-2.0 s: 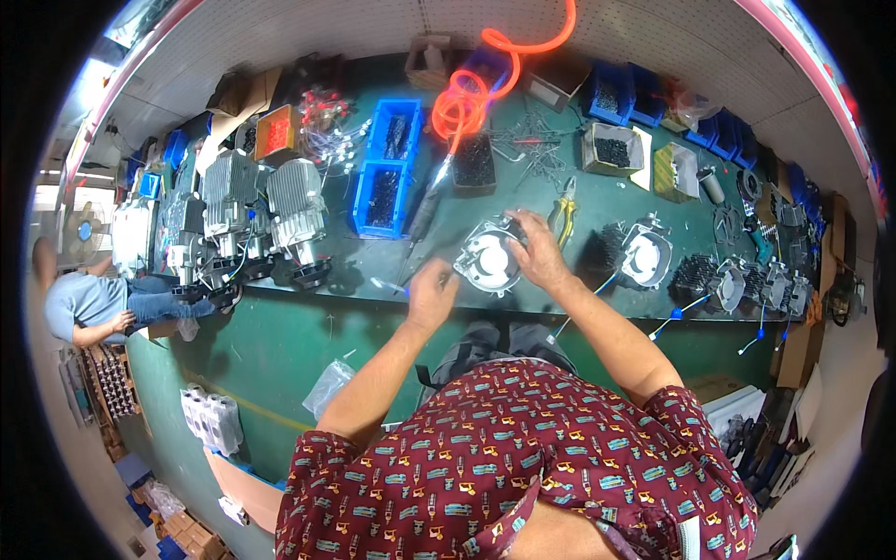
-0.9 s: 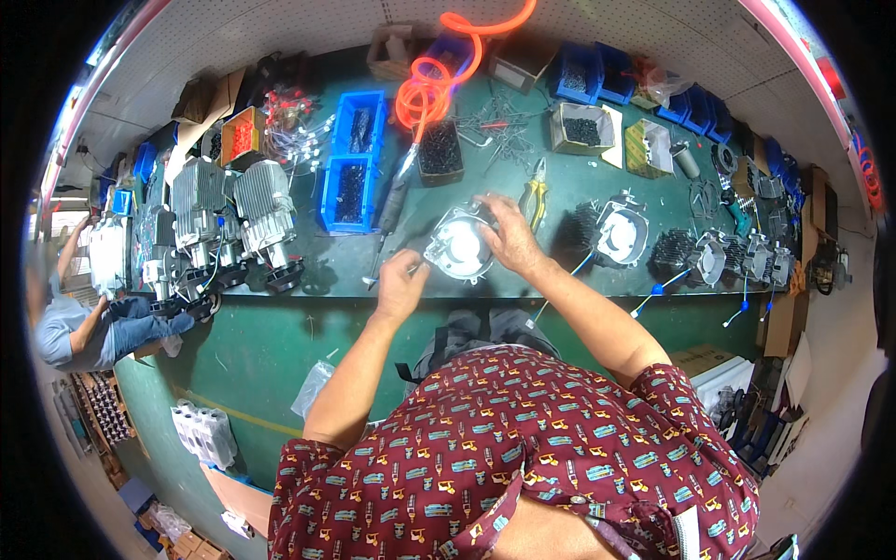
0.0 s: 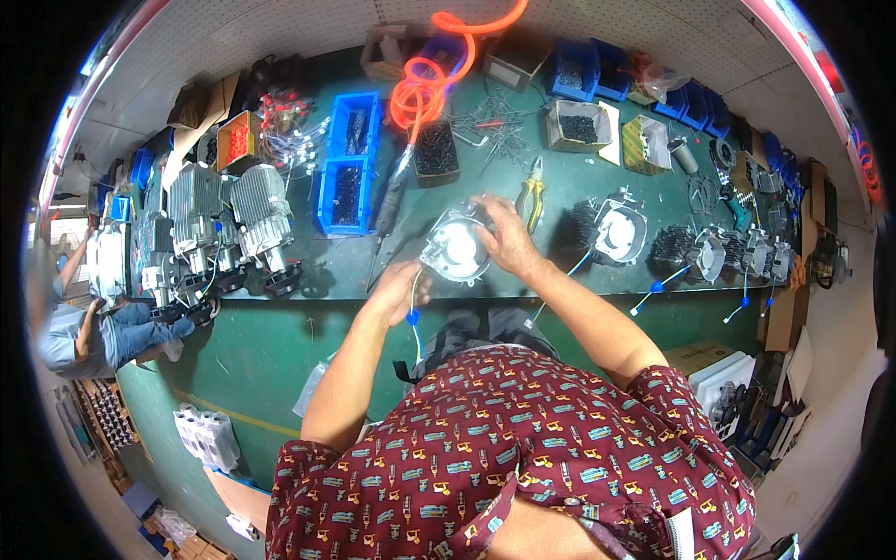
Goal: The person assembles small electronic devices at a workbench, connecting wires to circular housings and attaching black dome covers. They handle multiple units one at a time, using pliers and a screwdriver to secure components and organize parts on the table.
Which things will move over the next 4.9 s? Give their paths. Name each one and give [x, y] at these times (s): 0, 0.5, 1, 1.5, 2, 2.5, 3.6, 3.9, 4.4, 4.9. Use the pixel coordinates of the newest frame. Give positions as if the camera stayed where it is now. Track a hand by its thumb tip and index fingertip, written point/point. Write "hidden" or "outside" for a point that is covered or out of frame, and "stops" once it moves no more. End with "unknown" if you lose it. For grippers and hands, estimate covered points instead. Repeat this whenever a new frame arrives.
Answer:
small metal wrench: hidden hidden hidden [346, 249] [330, 288] [304, 281] [378, 251] [422, 285] [439, 308] [422, 310]
left hand: [421, 261]/[428, 270] [420, 265]/[416, 266] [350, 249]/[342, 237] [345, 260]/[335, 249] [326, 291]/[321, 293] [313, 273]/[314, 280] [400, 244]/[396, 247] [431, 274]/[429, 276] [445, 291]/[435, 282] [428, 292]/[420, 284]
right hand: [478, 230]/[475, 200] [477, 230]/[474, 199] [485, 230]/[482, 201] [487, 230]/[483, 200] [484, 227]/[480, 197] [471, 228]/[462, 197] [467, 231]/[458, 198] [466, 231]/[458, 200] [466, 234]/[460, 203] [453, 231]/[452, 195]

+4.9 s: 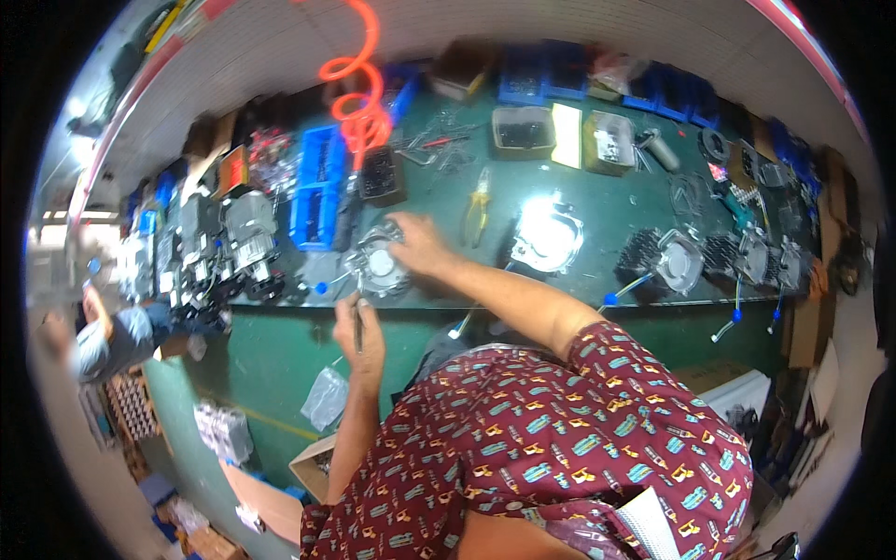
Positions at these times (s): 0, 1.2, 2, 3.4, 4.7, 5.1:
small metal wrench: [358, 316] [483, 266] [512, 277] [621, 277] [684, 316] [722, 304]
left hand: [362, 301]/[358, 293] [500, 255]/[496, 248] [519, 264]/[513, 257] [635, 271]/[628, 269] [701, 292]/[698, 283] [731, 289]/[725, 283]
right hand: [391, 246]/[393, 214] [533, 216]/[532, 204] [529, 217]/[529, 208] [643, 237]/[636, 223] [734, 223]/[736, 198] [721, 229]/[715, 220]

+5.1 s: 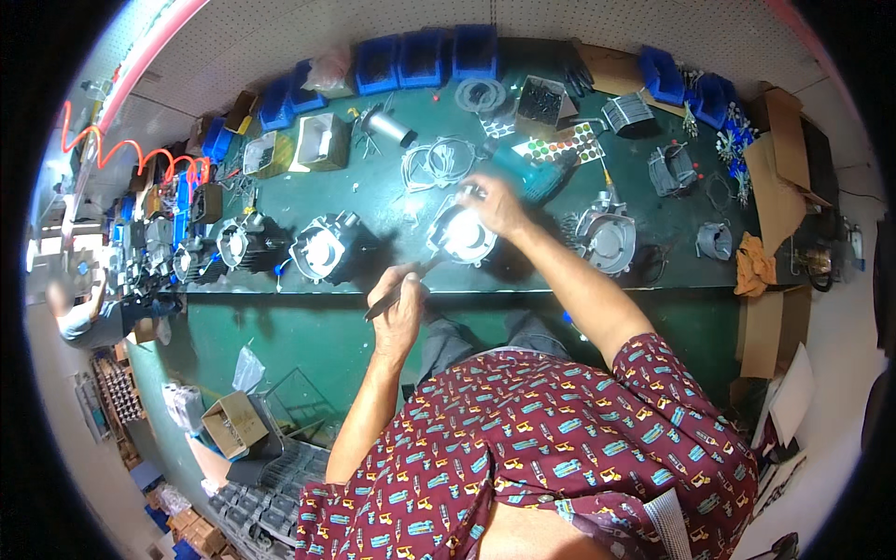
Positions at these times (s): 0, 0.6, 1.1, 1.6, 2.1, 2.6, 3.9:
small metal wrench: [395, 293] [406, 252] [416, 259] [434, 278] [384, 242] [384, 213] [474, 304]
left hand: [411, 274]/[417, 267] [423, 244]/[426, 244] [432, 255]/[428, 245] [447, 277]/[440, 263] [412, 242]/[414, 242] [411, 213]/[412, 226] [533, 285]/[538, 279]
right hand: [458, 197]/[464, 187] [459, 197]/[462, 186] [462, 200]/[467, 185] [463, 200]/[471, 187] [463, 200]/[469, 186] [462, 201]/[468, 186] [585, 213]/[590, 199]

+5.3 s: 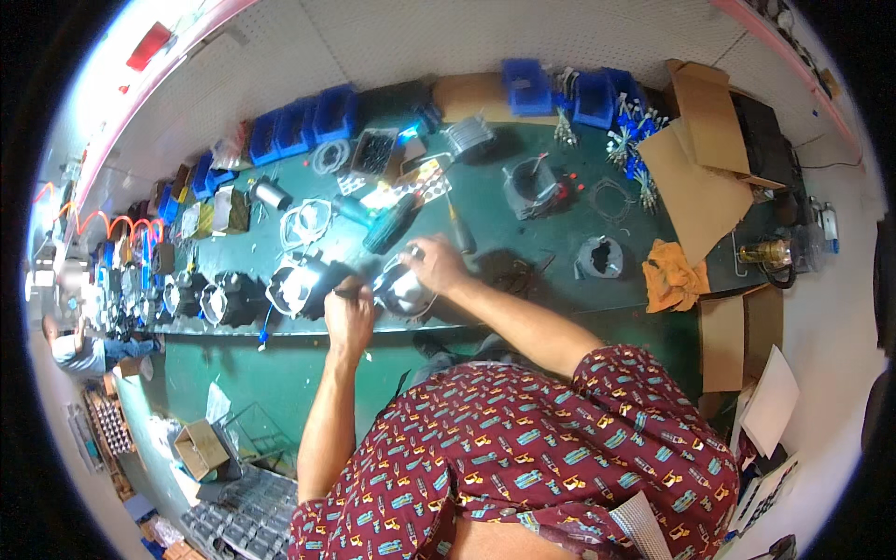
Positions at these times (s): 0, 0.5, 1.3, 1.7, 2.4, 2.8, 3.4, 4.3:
finned metal housing with wire lead: [403, 286] [389, 290] [389, 290] [389, 290] [389, 290] [393, 289] [384, 291] [383, 289]
small metal wrench: [350, 293] [394, 272] [475, 237] stops
left hand: [359, 285]/[365, 289] [439, 258]/[441, 238] [368, 335]/[367, 326] [381, 317]/[382, 314] [394, 279]/[396, 277] [381, 289]/[385, 287] [368, 314]/[369, 303] [365, 321]/[361, 310]
right hand: [402, 257]/[409, 246] [453, 230]/[450, 228] [386, 352]/[391, 343] [382, 350]/[391, 351] [374, 357]/[387, 353] [410, 256]/[422, 233] [386, 270]/[396, 248] [379, 272]/[387, 250]

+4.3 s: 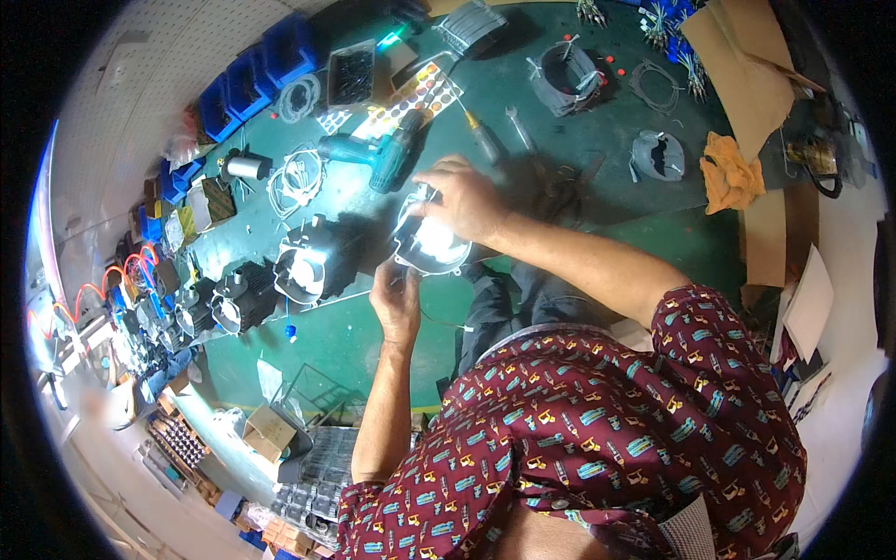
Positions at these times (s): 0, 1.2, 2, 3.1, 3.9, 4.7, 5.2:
finned metal housing with wire lead: [433, 235] [425, 245] [416, 258] [430, 251] [439, 248] [439, 245] [441, 240]
left hand: [412, 270]/[403, 258] [405, 270]/[403, 273] [408, 275]/[405, 274] [422, 279]/[420, 284] [420, 273]/[433, 277] [422, 277]/[417, 279] [417, 270]/[427, 269]
right hand: [418, 211]/[420, 181] [411, 224]/[412, 191] [401, 233]/[399, 203] [412, 230]/[408, 200] [421, 224]/[419, 194] stops

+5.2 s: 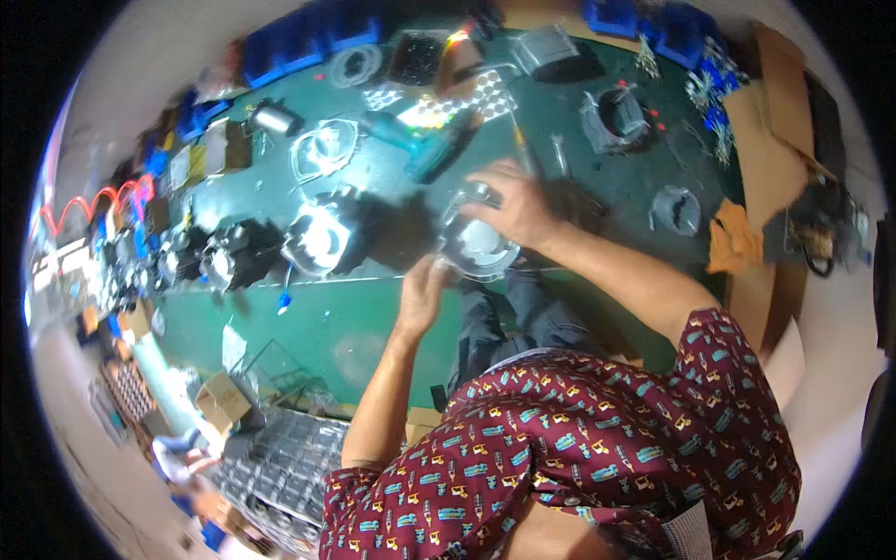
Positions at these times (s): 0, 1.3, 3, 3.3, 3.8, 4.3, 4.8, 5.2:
finned metal housing with wire lead: [322, 237] [322, 237] [460, 205] [451, 206] [440, 215] [441, 219] [437, 223] [447, 219]
finned metal housing with wire lead: [479, 238] [621, 194] stops
left hand: [442, 264]/[448, 265] [435, 240]/[435, 228] [418, 227]/[417, 225] [415, 233]/[413, 222] [408, 241]/[404, 231] [408, 237]/[408, 238] [406, 241]/[406, 242] [410, 245]/[418, 250]
right hand: [465, 212]/[470, 181] [446, 261]/[452, 260] [447, 175]/[457, 156] [444, 171]/[452, 155] [434, 179]/[441, 161] [430, 185]/[436, 165] stops

